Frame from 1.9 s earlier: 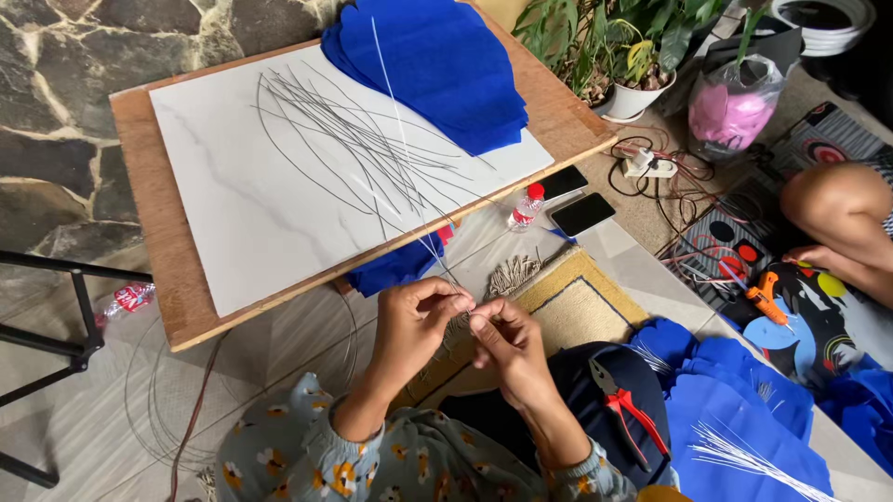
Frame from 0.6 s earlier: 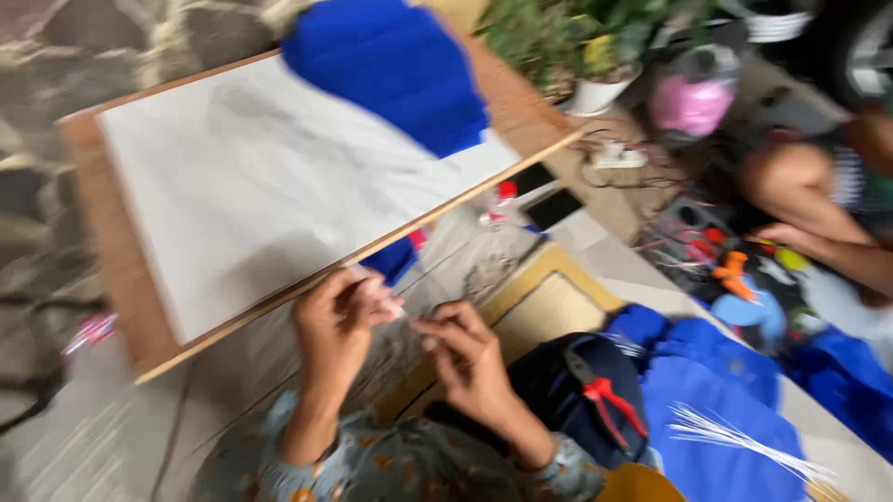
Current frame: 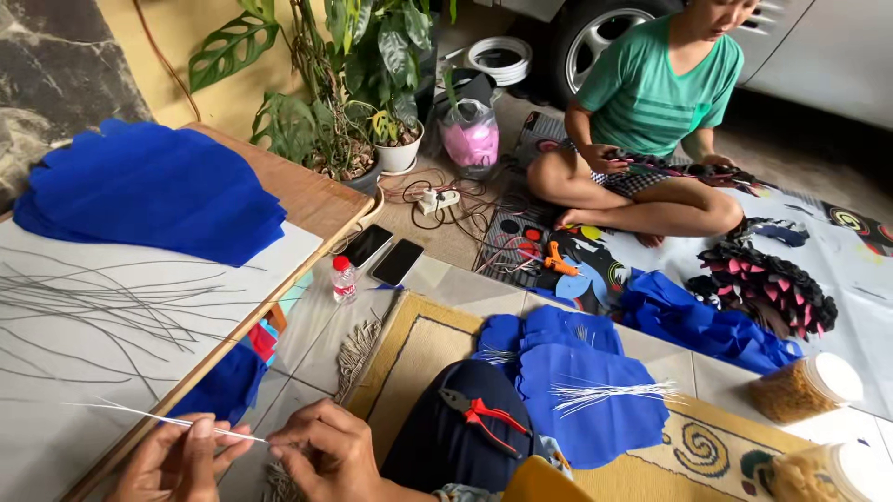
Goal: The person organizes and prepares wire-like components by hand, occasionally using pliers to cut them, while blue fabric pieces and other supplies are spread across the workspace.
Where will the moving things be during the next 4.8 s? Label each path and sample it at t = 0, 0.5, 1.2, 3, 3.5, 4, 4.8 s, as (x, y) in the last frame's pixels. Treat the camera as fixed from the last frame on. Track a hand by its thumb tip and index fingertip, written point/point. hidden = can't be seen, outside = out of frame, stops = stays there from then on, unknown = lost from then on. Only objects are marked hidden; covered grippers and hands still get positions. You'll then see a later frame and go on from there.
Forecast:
red-handled pliers: (477, 411) (477, 411) (477, 411) (477, 411) (470, 402) (462, 414) outside
few thin wire strands: (188, 424) (175, 430) (210, 396) (276, 482) (288, 473) outside outside
left hand: (202, 419)/(215, 424) (204, 431)/(215, 435) (279, 425)/(281, 422) (288, 486)/(295, 479) (280, 483)/(290, 477) (290, 497)/(286, 501) outside
right hand: (273, 445)/(270, 440) (267, 454)/(266, 457) (292, 438)/(288, 430) (424, 446)/(434, 405) (467, 444)/(483, 409) (475, 436)/(469, 422) outside

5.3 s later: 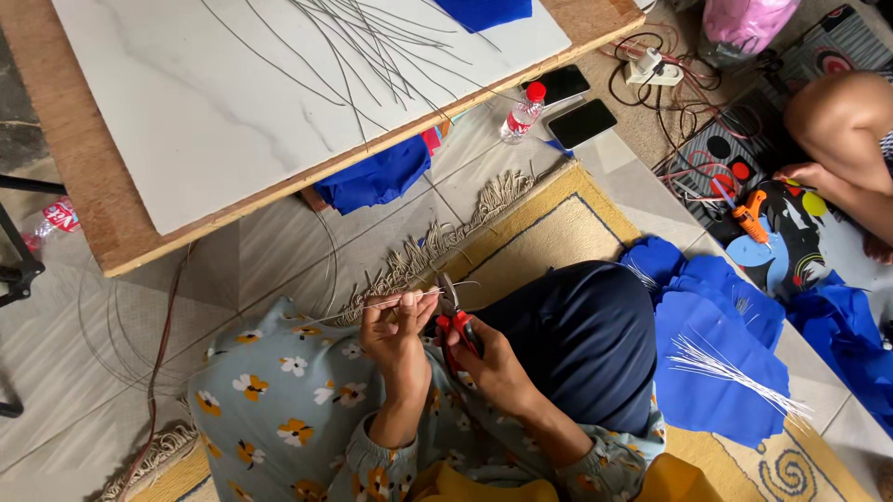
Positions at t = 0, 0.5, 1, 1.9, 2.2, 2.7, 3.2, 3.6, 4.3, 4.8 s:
red-handled pliers: (453, 319) (452, 316) (454, 318) (465, 319) (462, 320) (465, 319) (471, 323) (476, 332) (494, 351) (527, 342)
few thin wire strands: (384, 303) (389, 304) (395, 305) (413, 303) (399, 305) (406, 307) (411, 309) (414, 311) (410, 325) (419, 319)
left hand: (409, 296)/(407, 300) (411, 297)/(408, 302) (409, 299)/(407, 304) (420, 299)/(417, 302) (418, 301)/(417, 303) (423, 302)/(421, 305) (433, 303)/(433, 307) (435, 303)/(432, 308) (460, 324)/(462, 327) (462, 319)/(461, 322)
right hand: (449, 343)/(452, 346) (449, 336)/(446, 337) (450, 343)/(459, 344) (453, 352)/(448, 338) (454, 347)/(445, 333) (456, 329)/(446, 343) (458, 334)/(457, 354) (465, 343)/(474, 365) (484, 366)/(493, 388) (516, 353)/(516, 373)

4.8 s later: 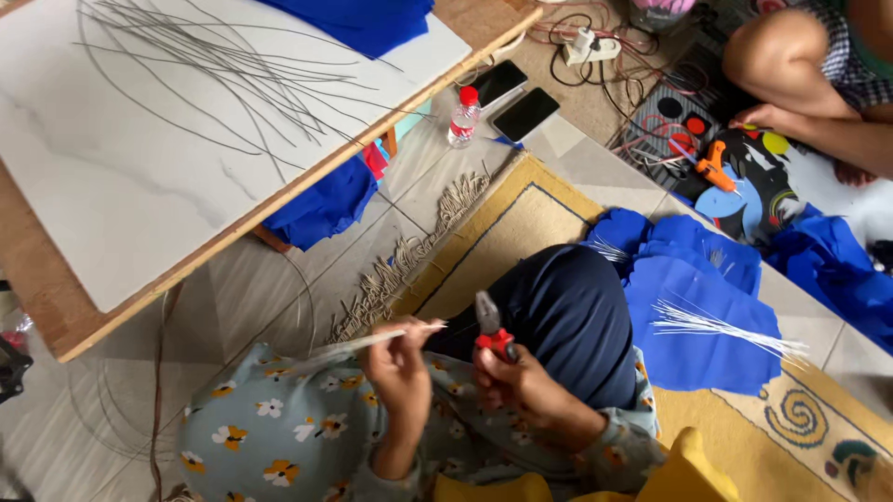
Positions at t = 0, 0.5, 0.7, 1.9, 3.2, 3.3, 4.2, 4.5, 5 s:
red-handled pliers: (493, 339) (564, 346) (587, 358) (581, 324) stops
few thin wire strands: (377, 339) (413, 303) (400, 298) (393, 284) hidden hidden (425, 274) (413, 246) (459, 259)
left hand: (419, 330)/(419, 333) (454, 318)/(455, 323) (460, 317)/(463, 324) (465, 338)/(473, 332) unknown
right hand: (483, 352)/(488, 370) (568, 377)/(516, 341) (599, 396)/(536, 358) (431, 313)/(435, 307) (193, 9)/(203, 11) outside (429, 313)/(430, 316) (439, 295)/(436, 300) (455, 234)/(443, 222)

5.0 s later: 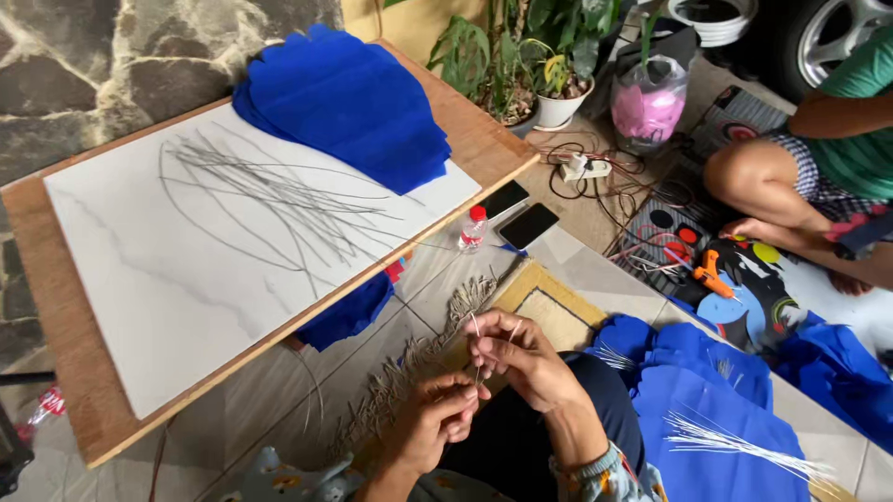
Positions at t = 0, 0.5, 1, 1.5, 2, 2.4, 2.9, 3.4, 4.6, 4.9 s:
left hand: (474, 390)/(484, 398) (477, 388)/(487, 393) (480, 387)/(491, 394) (473, 382)/(484, 386) (470, 379)/(478, 380) (471, 378)/(485, 374) (476, 382)/(494, 385) (478, 385)/(497, 390) (473, 380)/(480, 372) (474, 390)/(483, 379)
right hand: (476, 344)/(466, 333) (479, 336)/(475, 321) (486, 333)/(484, 319) (476, 353)/(475, 330) (478, 346)/(472, 321) (483, 339)/(474, 325) (484, 343)/(475, 332) (487, 343)/(477, 342) (487, 350)/(489, 346) (517, 322)/(519, 318)

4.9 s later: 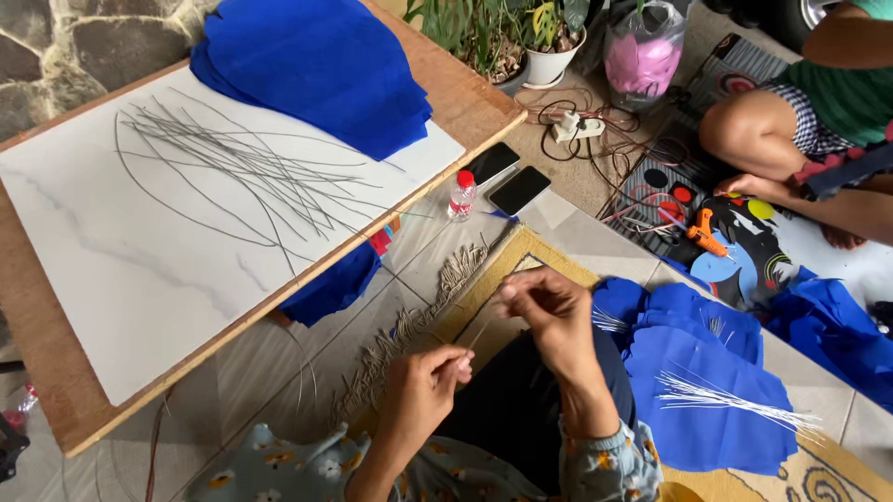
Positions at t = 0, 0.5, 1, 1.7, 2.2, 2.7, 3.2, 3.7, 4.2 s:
few thin wire strands: (472, 343) (415, 335) (367, 340) (289, 348) (322, 321) (270, 352) (270, 354) (288, 342) (320, 343)
left hand: (463, 361)/(472, 351) (415, 347)/(426, 344) unknown
right hand: (504, 291)/(506, 288) (453, 349)/(417, 344) (380, 402)/(379, 404) (376, 390)/(378, 395) (393, 367)/(398, 378) (386, 405)/(378, 383) (388, 409)/(360, 393) (382, 395)/(384, 391) (384, 391)/(385, 390)

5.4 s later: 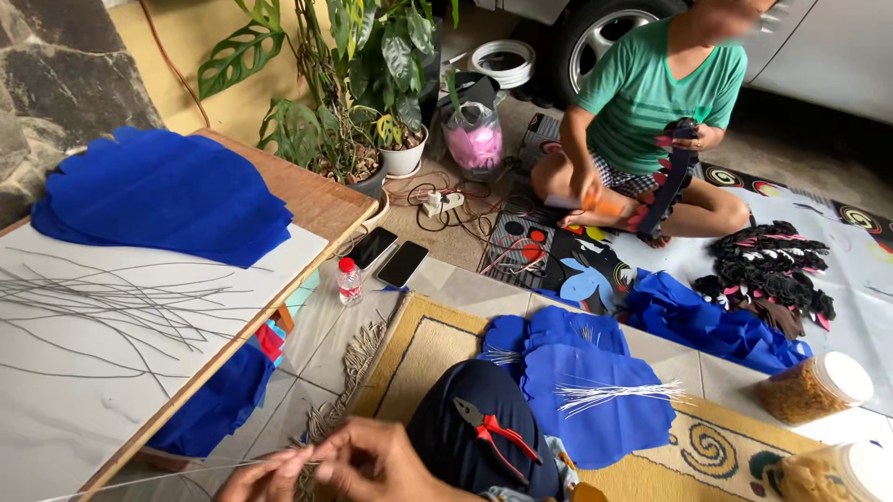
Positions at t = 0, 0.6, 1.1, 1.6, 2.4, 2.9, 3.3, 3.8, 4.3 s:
red-handled pliers: (490, 428) (490, 428) (490, 428) (489, 429) (399, 498) (359, 484) (353, 477) stops
few thin wire strands: (244, 464) (311, 475) (340, 472) (314, 475) outside outside outside stops
left hand: (291, 459)/(292, 464) (316, 481)/(298, 471) (347, 472)/(334, 462) (317, 468)/(310, 474) (282, 488)/(283, 495) (283, 489)/(281, 495) (289, 490)/(285, 494) stops
right hand: (317, 471)/(318, 459) (401, 447)/(364, 460) (430, 446)/(428, 415) (478, 461)/(499, 434) outside outside outside stops

